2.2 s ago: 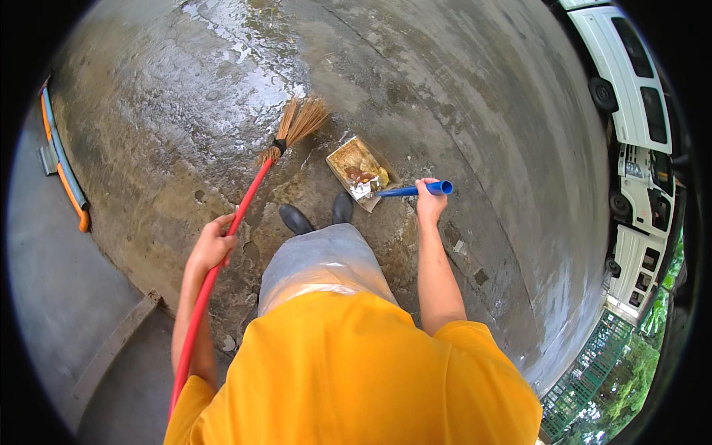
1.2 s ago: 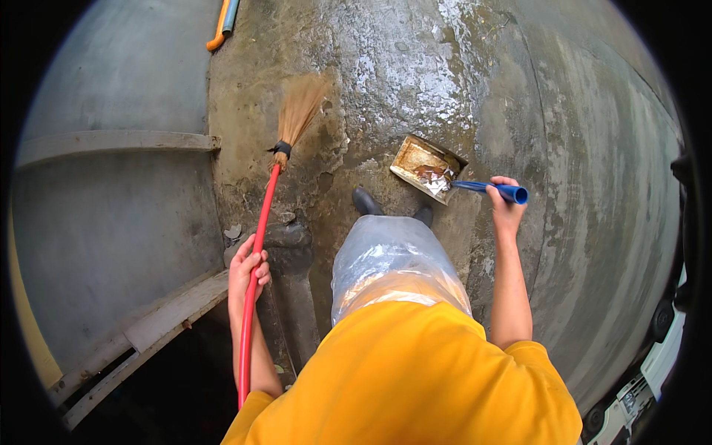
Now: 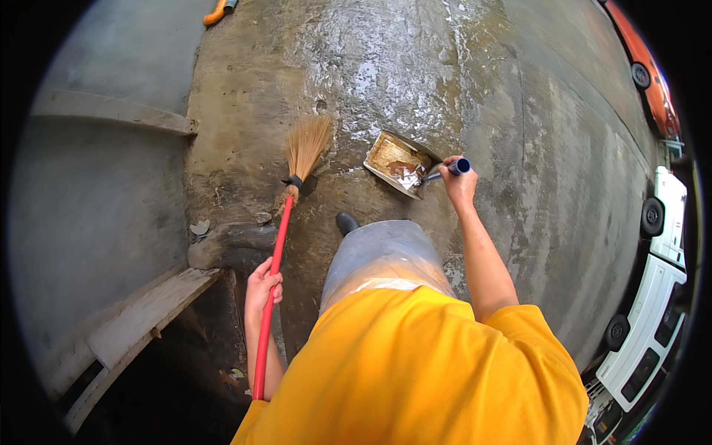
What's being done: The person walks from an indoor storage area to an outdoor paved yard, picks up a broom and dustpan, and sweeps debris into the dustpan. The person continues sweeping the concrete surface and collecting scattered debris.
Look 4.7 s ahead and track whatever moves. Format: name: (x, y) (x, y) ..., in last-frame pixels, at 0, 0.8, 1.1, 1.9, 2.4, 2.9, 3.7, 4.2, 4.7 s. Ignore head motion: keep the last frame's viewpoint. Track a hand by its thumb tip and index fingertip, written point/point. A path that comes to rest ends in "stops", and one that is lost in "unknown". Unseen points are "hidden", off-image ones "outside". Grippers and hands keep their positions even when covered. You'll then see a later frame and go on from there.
red-handled straw broom: (283, 228) (366, 261) (352, 252) (333, 322) (346, 331) (367, 318) (319, 253) (296, 142) (437, 9)
metal dustpan with blue handle: (402, 165) (427, 173) (437, 175) (414, 210) (395, 220) (397, 213) (479, 179) (502, 150) (518, 134)
left hand: (281, 280)/(275, 259) (353, 307)/(345, 287) (354, 306)/(343, 284) (349, 352)/(338, 340) (364, 374)/(353, 360) (378, 364)/(368, 346) (308, 280)/(308, 279) (260, 177)/(261, 163) (407, 11)/(408, 7)
right hand: (443, 167)/(449, 163) (462, 174)/(467, 168) (466, 175)/(473, 171) (468, 204)/(469, 195) (444, 204)/(446, 195) (485, 178)/(486, 173) (524, 204)/(527, 205) (538, 189)/(541, 191) (546, 198)/(547, 203)

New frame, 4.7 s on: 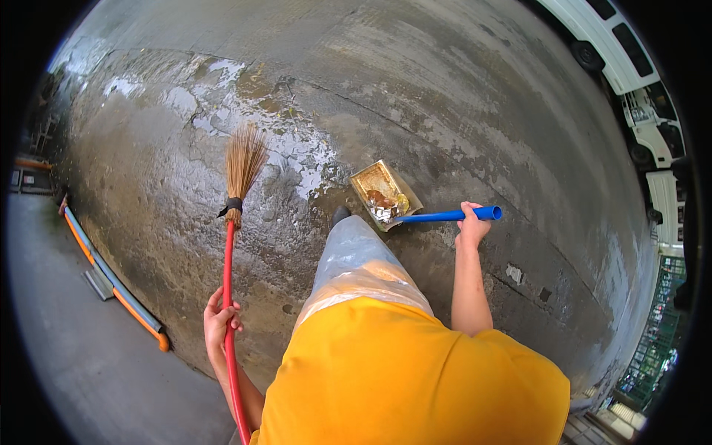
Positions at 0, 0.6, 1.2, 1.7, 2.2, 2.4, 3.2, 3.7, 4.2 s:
red-handled straw broom: (228, 256) (280, 149) (304, 160) (286, 87) (305, 85) (312, 99) (309, 132) (234, 132) (207, 154)
metal dustpan with blue handle: (386, 197) (399, 174) (400, 171) (406, 139) (403, 122) (401, 118) (401, 129) (360, 124) (309, 130)
left hand: (235, 308)/(225, 287) (270, 174)/(269, 163) (279, 184)/(284, 174) (262, 108)/(265, 102) (270, 97)/(280, 96) (288, 106)/(296, 106) (282, 149)/(290, 144) (215, 164)/(216, 154) (189, 173)/(197, 166)
right hand: (464, 204)/(470, 205) (441, 194)/(448, 193) (440, 195)/(448, 195) (459, 171)/(464, 173) (444, 149)/(452, 148) (442, 142)/(450, 141) (447, 147)/(453, 148) (420, 146)/(428, 143) (362, 139)/(370, 133)

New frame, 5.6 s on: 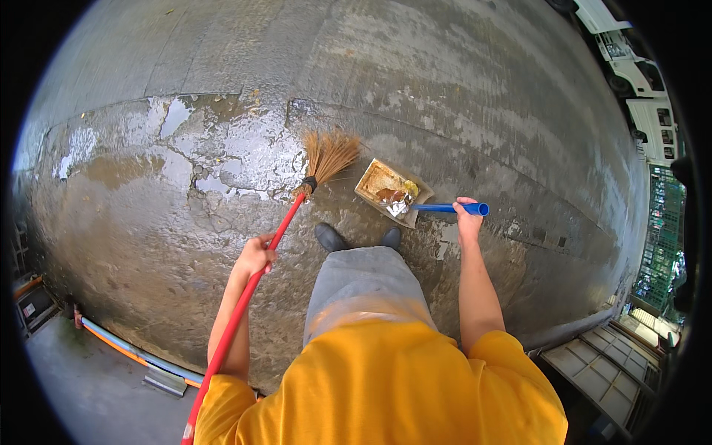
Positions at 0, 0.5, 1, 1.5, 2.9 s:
red-handled straw broom: (286, 221) (299, 259) (299, 258) (284, 216) (304, 239)
metal dustpan with blue handle: (394, 194) (396, 194) (403, 197) (418, 202) (434, 213)
left hand: (274, 256)/(275, 236) (288, 292)/(284, 273) (296, 301)/(292, 279) (274, 265)/(268, 238) (297, 290)/(292, 264)
right hand: (455, 205)/(461, 200) (443, 199)/(450, 195) (449, 202)/(454, 199) (468, 226)/(476, 222) (483, 234)/(490, 230)

